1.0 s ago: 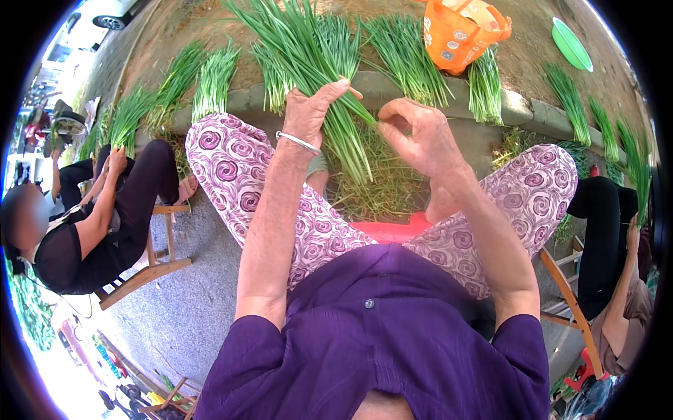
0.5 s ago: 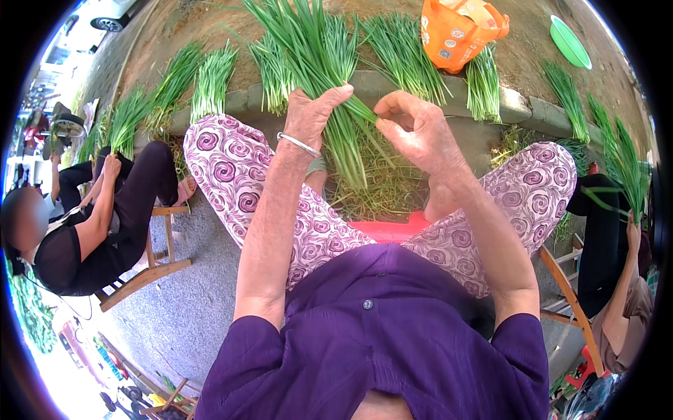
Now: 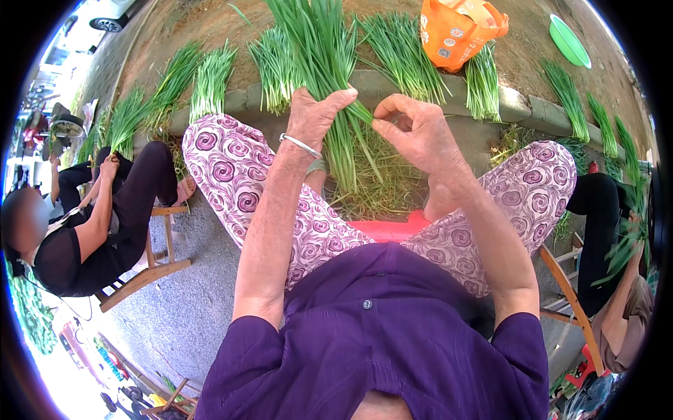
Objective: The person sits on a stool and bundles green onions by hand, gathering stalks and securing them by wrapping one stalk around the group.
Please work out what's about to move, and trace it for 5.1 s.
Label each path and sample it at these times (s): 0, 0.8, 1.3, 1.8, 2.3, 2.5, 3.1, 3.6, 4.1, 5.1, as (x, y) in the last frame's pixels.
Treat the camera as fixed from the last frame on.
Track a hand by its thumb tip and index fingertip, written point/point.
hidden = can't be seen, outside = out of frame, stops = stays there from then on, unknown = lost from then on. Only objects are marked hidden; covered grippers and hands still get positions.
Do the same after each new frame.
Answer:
bunch of green onions: (325, 78) (320, 82) (325, 84) (319, 80) (307, 77) (315, 79) (320, 81) stops
left hand: (354, 94)/(348, 85) (339, 83)/(341, 78) (344, 82)/(346, 79) (341, 81)/(341, 76) (336, 77)/(337, 77) (341, 80)/(341, 77) (344, 84)/(343, 78) (343, 83)/(342, 77) (344, 82)/(347, 79) (342, 85)/(341, 83)
right hand: (379, 127)/(384, 120) (392, 110)/(394, 105) (373, 123)/(373, 117) (407, 104)/(402, 98) (389, 109)/(386, 102) (363, 139)/(365, 121) (378, 137)/(371, 137) (384, 134)/(375, 128) (386, 129)/(379, 128) (375, 138)/(367, 132)

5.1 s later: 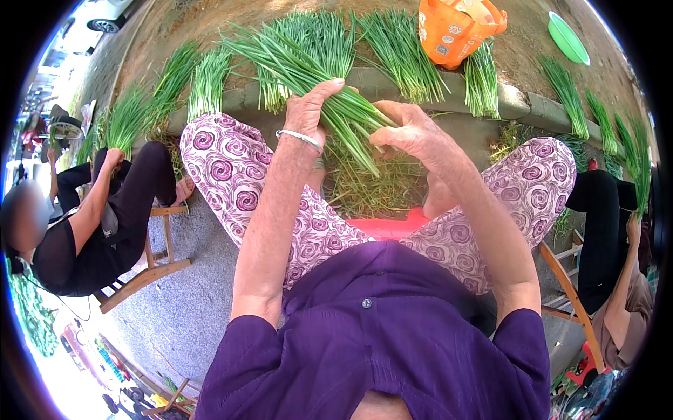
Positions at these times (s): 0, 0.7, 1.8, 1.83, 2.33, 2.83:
bunch of green onions: (316, 83) (314, 63) (388, 70) (389, 70) (355, 75) (346, 74)
single green onion stalk: hidden hidden hidden hidden (406, 79) (427, 82)
left hand: (339, 83)/(339, 80) (355, 85)/(349, 80) (391, 104)/(384, 119) (394, 106)/(385, 122) (374, 94)/(383, 95) (362, 90)/(369, 97)
right hand: (373, 136)/(365, 129) (346, 153)/(348, 145) (384, 89)/(391, 85) (385, 88)/(392, 85) (402, 84)/(402, 93) (490, 55)/(476, 61)

